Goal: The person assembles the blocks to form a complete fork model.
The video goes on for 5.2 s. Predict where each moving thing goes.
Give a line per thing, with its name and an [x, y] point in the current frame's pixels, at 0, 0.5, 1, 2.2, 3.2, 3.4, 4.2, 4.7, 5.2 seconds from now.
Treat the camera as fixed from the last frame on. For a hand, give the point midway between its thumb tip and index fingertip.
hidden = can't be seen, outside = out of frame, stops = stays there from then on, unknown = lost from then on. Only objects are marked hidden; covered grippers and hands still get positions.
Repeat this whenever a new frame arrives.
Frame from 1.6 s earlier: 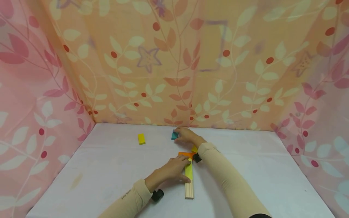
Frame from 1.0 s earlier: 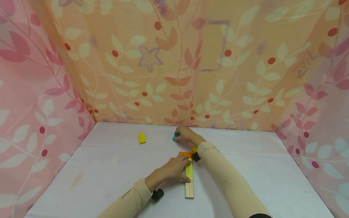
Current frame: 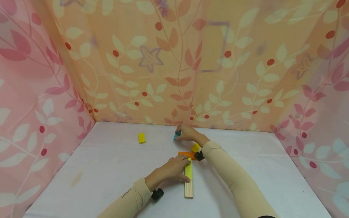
teal block: [177, 135] [178, 138] [181, 139] [187, 144] [188, 146] stops
right hand: [175, 137] [176, 139] [179, 140] [185, 146] [186, 149] stops

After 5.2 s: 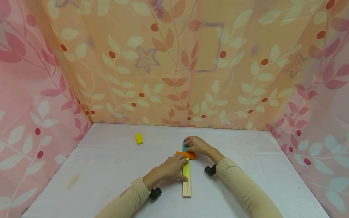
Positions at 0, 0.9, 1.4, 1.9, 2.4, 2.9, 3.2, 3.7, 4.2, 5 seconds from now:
left hand: [188, 173] [188, 172] [187, 172] [181, 165] [170, 153] [158, 145] [152, 142] [145, 139] [140, 137] [140, 138]
right hand: [184, 149] [184, 149] [185, 149] [187, 150] [187, 156] [185, 165] [185, 169] [183, 173] stops

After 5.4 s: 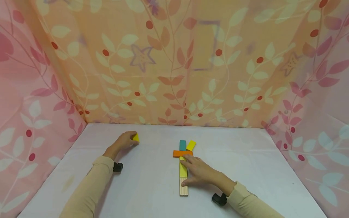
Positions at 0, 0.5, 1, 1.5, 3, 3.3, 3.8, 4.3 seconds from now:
small yellow block: [136, 138] [136, 138] [137, 139] [143, 138] [159, 139] [163, 138] [167, 139] [172, 141]
left hand: [136, 138] [137, 139] [138, 138] [144, 138] [160, 138] [164, 139] [169, 140] [173, 142]

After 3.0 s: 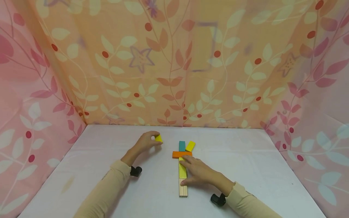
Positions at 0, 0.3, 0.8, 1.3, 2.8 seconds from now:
small yellow block: [159, 139] [162, 139] [166, 140] [171, 142] [175, 146]
left hand: [160, 139] [163, 140] [168, 141] [173, 143] [176, 148]

